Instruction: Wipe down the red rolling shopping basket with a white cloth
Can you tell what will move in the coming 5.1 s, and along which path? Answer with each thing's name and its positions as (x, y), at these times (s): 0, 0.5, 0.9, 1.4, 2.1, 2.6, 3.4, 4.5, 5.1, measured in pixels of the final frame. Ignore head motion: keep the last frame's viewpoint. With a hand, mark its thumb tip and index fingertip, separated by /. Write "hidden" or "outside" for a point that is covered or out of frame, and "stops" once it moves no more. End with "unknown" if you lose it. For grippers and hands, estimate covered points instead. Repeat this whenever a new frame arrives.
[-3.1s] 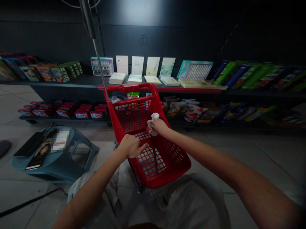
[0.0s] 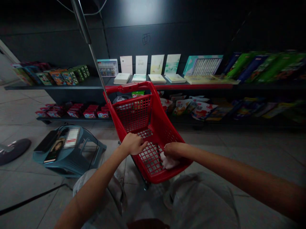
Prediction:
white cloth: (168, 160) (158, 101) (161, 106) (164, 121) (173, 141) (182, 159) (181, 151) (166, 127) (164, 133)
left hand: (150, 142)/(139, 146) (149, 144)/(139, 148) (148, 142)/(138, 147) (145, 139)/(136, 145) (141, 140)/(132, 146) (143, 140)/(133, 146) (143, 145)/(135, 149) (141, 144)/(132, 148) (131, 135)/(127, 141)
right hand: (166, 151)/(166, 153) (162, 107)/(157, 105) (161, 112)/(158, 110) (166, 123)/(165, 124) (174, 145)/(173, 146) (178, 165)/(175, 165) (184, 157)/(180, 152) (170, 127)/(169, 128) (168, 134)/(167, 133)

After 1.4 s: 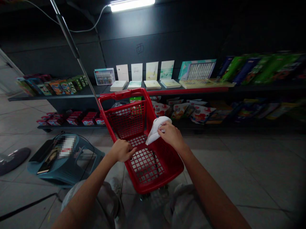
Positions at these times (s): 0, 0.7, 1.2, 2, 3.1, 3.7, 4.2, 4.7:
white cloth: (157, 128) (165, 149) (175, 168) (173, 160) (159, 134) (157, 141) (159, 138) (164, 117)
left hand: (137, 148)/(129, 154) (133, 148)/(125, 155) (135, 149)/(126, 155) (135, 154)/(127, 159) (132, 153)/(124, 157) (123, 144)/(120, 149) (118, 147)/(119, 133) (118, 135)/(120, 123)
right hand: (159, 130)/(159, 131) (167, 154)/(166, 155) (170, 176)/(168, 176) (176, 167)/(172, 161) (162, 134)/(162, 135) (161, 142)/(160, 140) (163, 138)/(161, 138) (165, 116)/(164, 115)

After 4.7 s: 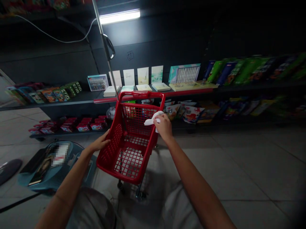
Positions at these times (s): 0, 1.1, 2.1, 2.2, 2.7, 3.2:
red rolling shopping basket: (131, 138) (132, 130) (132, 128) (134, 127) (142, 126) (139, 126)
white cloth: (154, 120) (158, 123) (131, 143) (135, 143) (156, 138) (134, 139)
left hand: (112, 139)/(114, 128) (123, 152)/(121, 155) (116, 151)/(114, 154) (116, 151)/(113, 155) (117, 141)/(114, 146) (115, 139)/(116, 143)
right hand: (155, 119)/(155, 118) (156, 124)/(157, 123) (132, 148)/(129, 148) (137, 146)/(135, 146) (156, 140)/(154, 139) (132, 142)/(133, 142)

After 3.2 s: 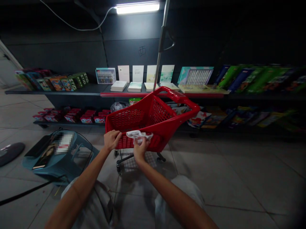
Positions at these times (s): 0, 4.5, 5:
white cloth: (139, 136) hidden (155, 138)

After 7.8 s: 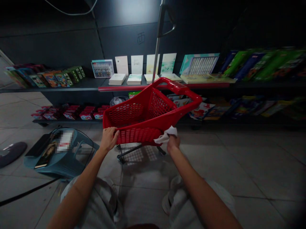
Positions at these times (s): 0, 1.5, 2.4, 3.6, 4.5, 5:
red rolling shopping basket: (145, 116) (142, 120) (142, 121) stops
white cloth: (166, 135) hidden (193, 112) (169, 93) (169, 93) (160, 100)
left hand: (119, 131)/(119, 132) (107, 130)/(107, 134) (124, 129)/(125, 129) (119, 128)/(120, 131) (129, 132)/(129, 128) (133, 131)/(129, 131)

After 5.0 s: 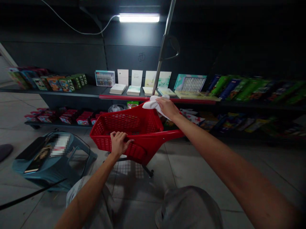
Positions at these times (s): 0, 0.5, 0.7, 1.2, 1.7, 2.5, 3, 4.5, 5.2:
white cloth: (158, 112) (149, 118) (152, 125) (168, 104) (167, 104) (166, 103) (158, 107) (164, 112) (161, 132)
left hand: (132, 139)/(128, 138) (131, 138)/(127, 138) (131, 138)/(127, 138) (131, 138)/(127, 138) (131, 138)/(127, 138) (130, 138)/(127, 138) (131, 139)/(127, 138) (121, 134)/(120, 135) (124, 134)/(123, 128)

